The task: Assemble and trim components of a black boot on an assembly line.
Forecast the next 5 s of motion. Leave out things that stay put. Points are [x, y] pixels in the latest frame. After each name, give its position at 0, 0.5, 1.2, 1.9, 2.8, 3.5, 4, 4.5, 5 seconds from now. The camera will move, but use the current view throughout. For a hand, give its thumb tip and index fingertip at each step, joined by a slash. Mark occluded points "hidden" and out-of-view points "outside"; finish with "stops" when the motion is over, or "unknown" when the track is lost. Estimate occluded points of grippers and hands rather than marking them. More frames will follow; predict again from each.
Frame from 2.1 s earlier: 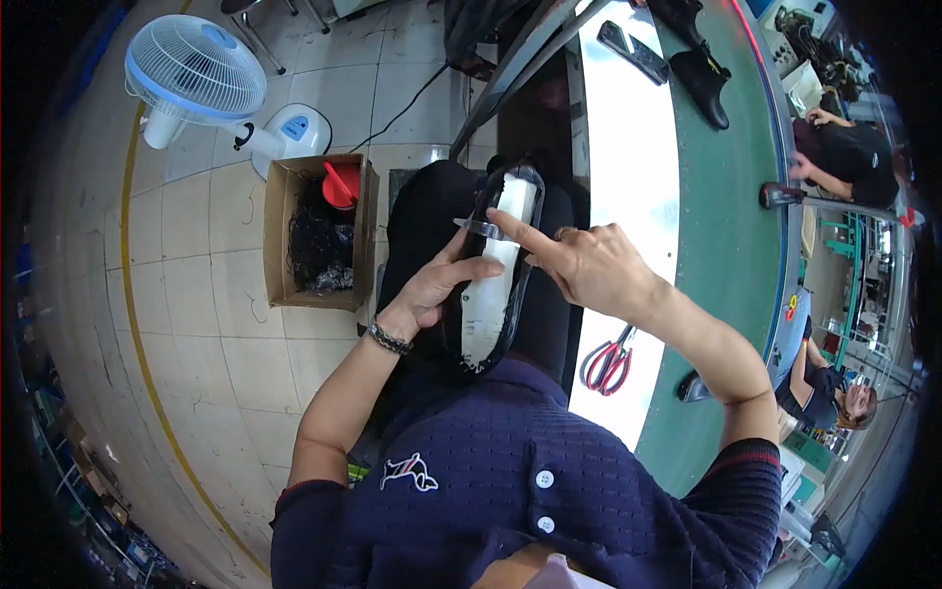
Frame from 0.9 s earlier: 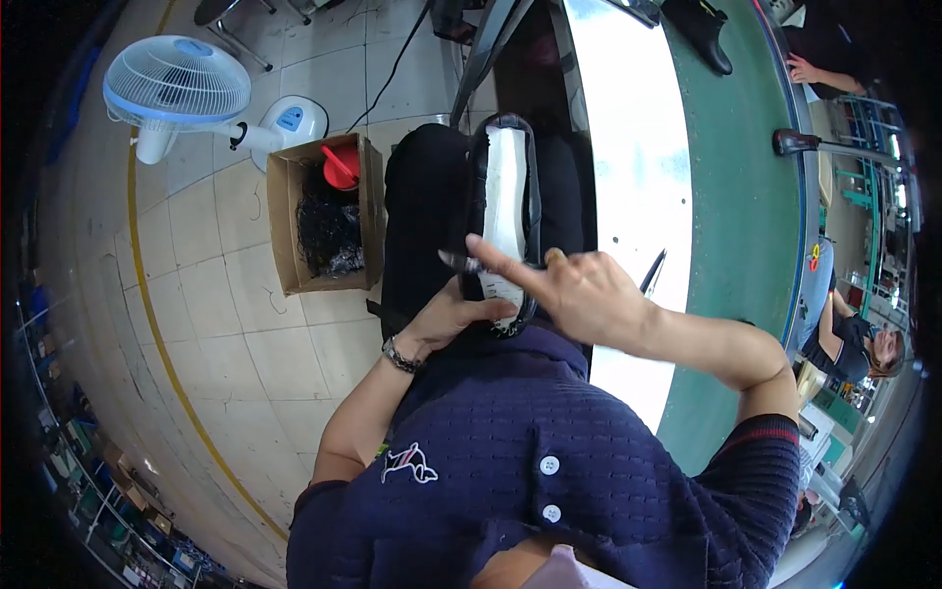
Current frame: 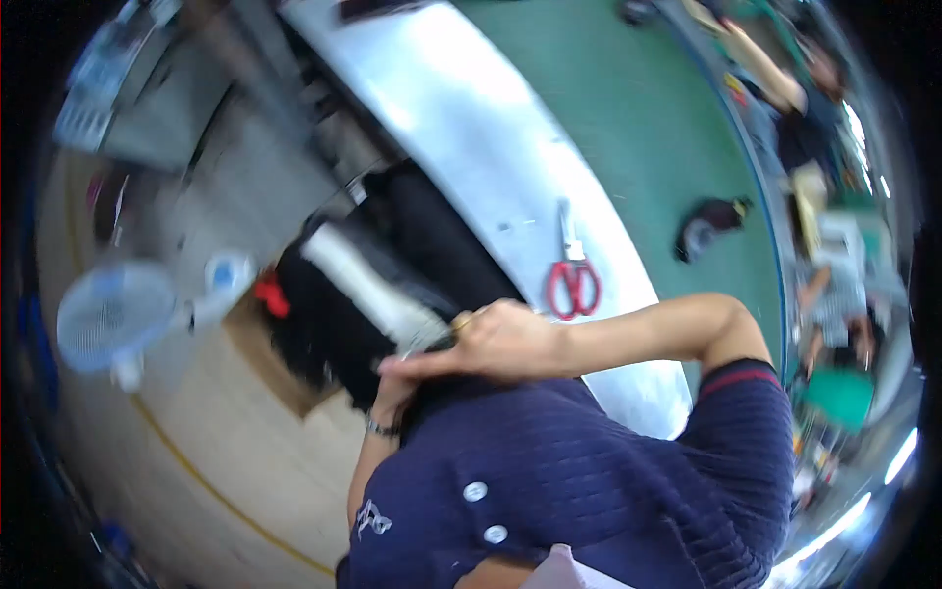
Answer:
black ankle boot: [371, 287] [413, 222] [380, 148] [369, 132] [405, 177] [400, 193] stops
green-handled lasting pliers: [439, 342] [467, 255] hidden hidden [474, 171] [453, 192] [447, 102] [457, 153] [443, 131]
left hand: [442, 359]/[444, 343] [386, 269]/[386, 221] [363, 148]/[359, 135] [353, 133]/[349, 124] [417, 214]/[370, 135] [425, 220]/[385, 165] [427, 215]/[394, 174] [426, 211]/[393, 171] [430, 206]/[391, 168]
right hand: [462, 353]/[383, 373] [457, 282]/[431, 217] [394, 192]/[386, 122] [391, 186]/[388, 115] [470, 197]/[433, 159] [460, 212]/[446, 168] [452, 155]/[438, 95] [450, 157]/[435, 112] [444, 169]/[408, 111]

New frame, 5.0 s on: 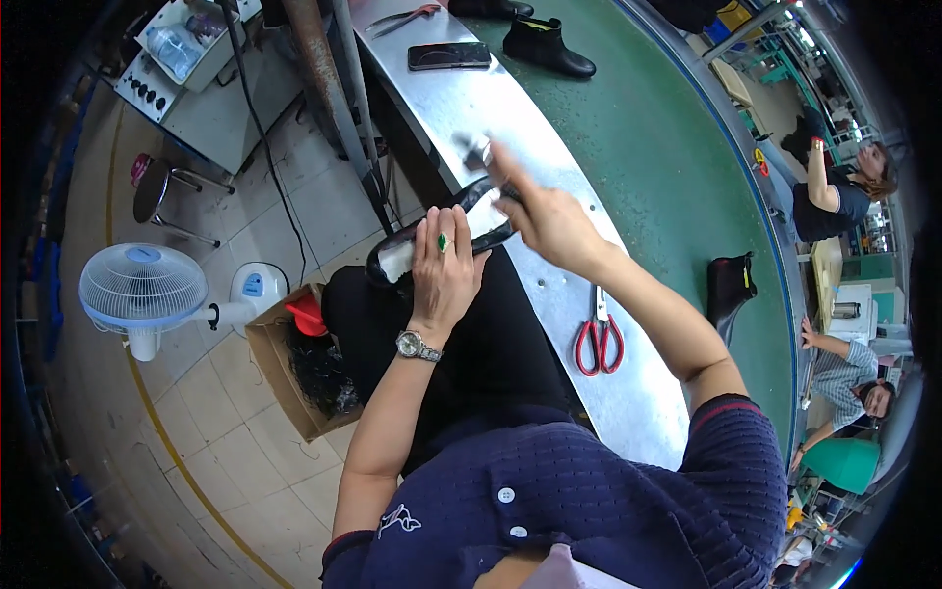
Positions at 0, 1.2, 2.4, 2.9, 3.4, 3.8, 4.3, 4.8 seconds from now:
black ankle boot: [459, 228] [455, 225] [445, 224] [445, 228] [444, 225] [437, 256] [390, 330] [409, 350]
green-handled lasting pliers: [503, 183] [485, 264] [457, 201] [443, 226] [420, 244] [479, 213] [474, 290] [476, 340]
left hand: [480, 250]/[452, 209] [414, 230]/[396, 180] [430, 262]/[425, 228] [419, 268]/[397, 222] [413, 277]/[387, 233] [400, 296]/[349, 229] [376, 310]/[397, 308] [390, 342]/[413, 327]
right hand: [500, 217]/[477, 160] [466, 272]/[449, 252] [474, 239]/[439, 173] [465, 254]/[425, 194] [433, 264]/[404, 195] [497, 238]/[456, 174] [476, 307]/[477, 296] [466, 376]/[454, 344]

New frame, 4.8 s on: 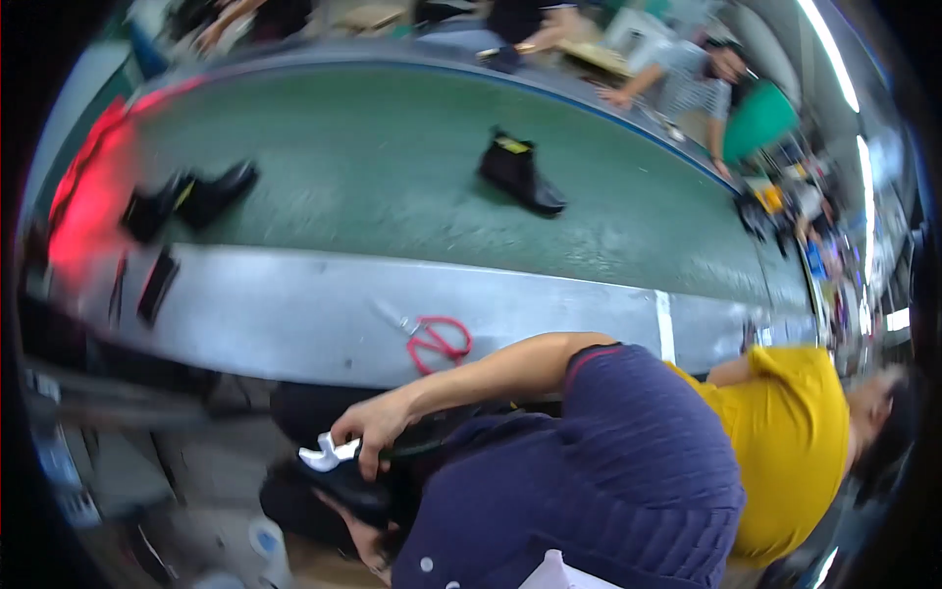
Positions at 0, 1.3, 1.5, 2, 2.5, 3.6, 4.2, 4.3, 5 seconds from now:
black ankle boot: [346, 486] [362, 486] [353, 485] [357, 486] [372, 491] [357, 479] [356, 481] [354, 480] [375, 489]
green-handled lasting pliers: [350, 451] [380, 482] [372, 485] [381, 485] [392, 477] [366, 482] [390, 488] [404, 489] [378, 354]
left hand: [327, 497]/[332, 468] [314, 467]/[333, 463] [302, 466]/[324, 464] [311, 466]/[330, 466] [327, 465]/[341, 466] [308, 464]/[323, 454] [307, 462]/[327, 462] [304, 460]/[323, 459] [318, 478]/[322, 458]
right hand: [370, 481]/[346, 466] [389, 487]/[434, 455] [378, 482]/[423, 455] [375, 479]/[425, 456] [398, 487]/[435, 443] [369, 481]/[413, 450] [395, 489]/[442, 456] [413, 491]/[452, 453] [380, 354]/[367, 348]

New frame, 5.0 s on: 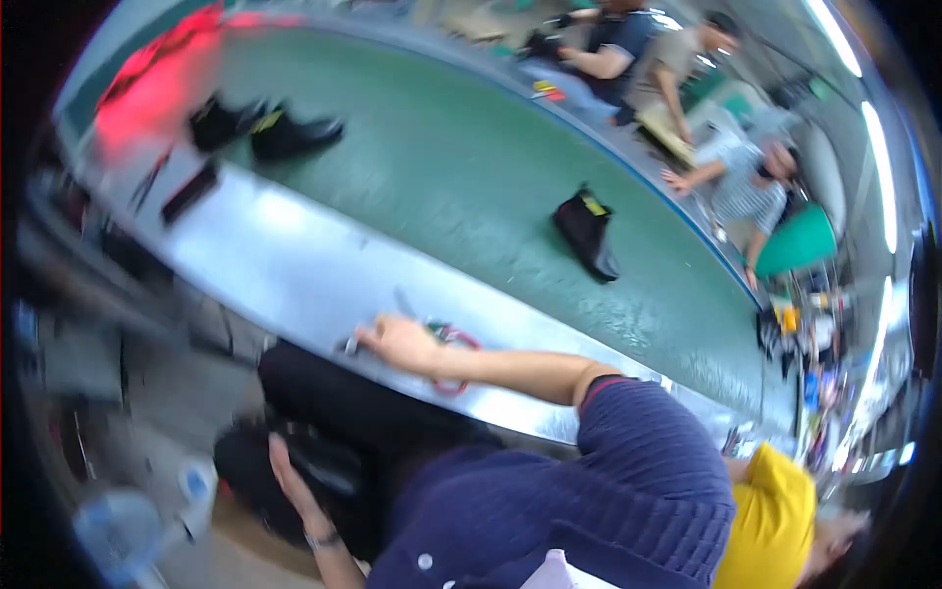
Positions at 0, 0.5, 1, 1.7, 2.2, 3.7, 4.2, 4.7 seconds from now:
black ankle boot: [327, 471] [325, 460] [332, 462] [320, 453] [325, 466] [293, 391] [327, 414] [339, 438]
left hand: [274, 437]/[285, 420] [290, 446]/[293, 428] [310, 452]/[310, 433] [269, 462]/[290, 423] [247, 458]/[282, 417] [219, 385]/[278, 356] [310, 431]/[363, 404] [297, 441]/[357, 425]
right hand: [382, 343]/[371, 333] [349, 489]/[366, 467] [366, 504]/[369, 471] [357, 508]/[369, 467] [312, 491]/[307, 451] [302, 486]/[309, 451] [374, 498]/[365, 468] [384, 435]/[314, 372]

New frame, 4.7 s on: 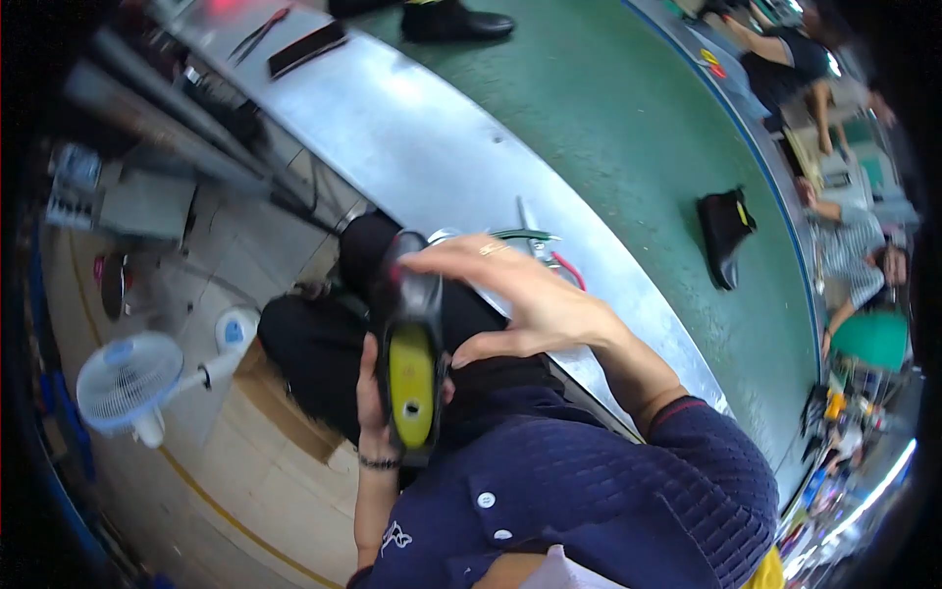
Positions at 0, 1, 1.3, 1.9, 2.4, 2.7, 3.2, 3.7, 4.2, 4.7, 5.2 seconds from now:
black ankle boot: [408, 346] [644, 180] [672, 181] stops
black ankle boot: [453, 22] [453, 22] [453, 22] [453, 22] [453, 22] [484, 17] [697, 186] [386, 217] [368, 233] [382, 250] [336, 288]
left hand: [361, 339]/[432, 338] outside [286, 534]/outside [630, 433]/[654, 429] [404, 343]/[410, 329] [368, 322]/[376, 310] [406, 296]/[337, 197] [374, 288]/[336, 226] [392, 298]/[334, 229] [424, 308]/[352, 219] [389, 340]/[294, 276]
right hand: [468, 364]/[414, 276] [665, 165]/[633, 157] [669, 163]/[681, 183] [626, 130]/[653, 119] [396, 28]/[415, 8] [417, 22]/[431, 19] [403, 37]/[405, 55] [412, 298]/[405, 170] [414, 294]/[398, 223] [444, 320]/[424, 247] [468, 291]/[460, 228]

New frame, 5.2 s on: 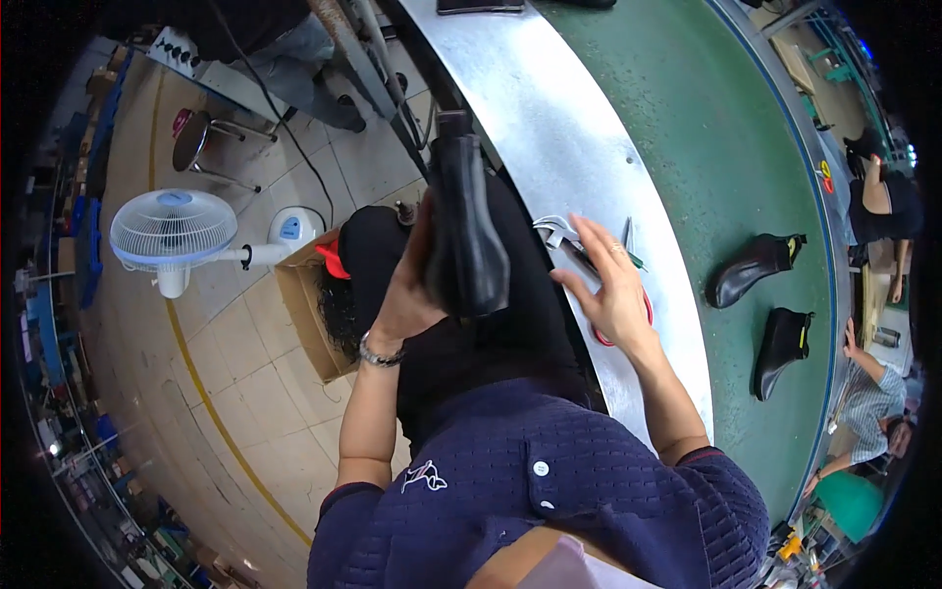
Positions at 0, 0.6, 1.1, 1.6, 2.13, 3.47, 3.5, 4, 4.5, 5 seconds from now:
green-handled lasting pliers: [574, 241] [584, 235] [465, 222] [445, 218] [442, 213] [533, 169] [546, 173] [552, 186] stops
black ankle boot: [465, 221] [381, 281] [371, 248] [363, 244] [355, 241] [362, 242] [367, 242] [395, 251] [387, 258] [388, 256]
red-handled scissors: [627, 287] [627, 287] [627, 287] [627, 287] [627, 287] [627, 287] [627, 287] [620, 294] [499, 278] [419, 277]
left hand: [472, 292]/[418, 194] [391, 254]/[400, 241] [403, 223]/[391, 200] [391, 197]/[396, 179] [388, 186]/[397, 175] [378, 182]/[392, 165] [381, 180]/[395, 167] [378, 179]/[387, 170] [399, 260]/[387, 246] [391, 263]/[396, 253]
right hand: [560, 280]/[577, 221] [580, 262]/[582, 243] [471, 253]/[466, 198] [436, 239]/[437, 194] [457, 239]/[432, 183] [528, 198]/[540, 146] [537, 198]/[551, 149] [615, 305]/[639, 286] [532, 321]/[522, 307] [427, 275]/[463, 326]

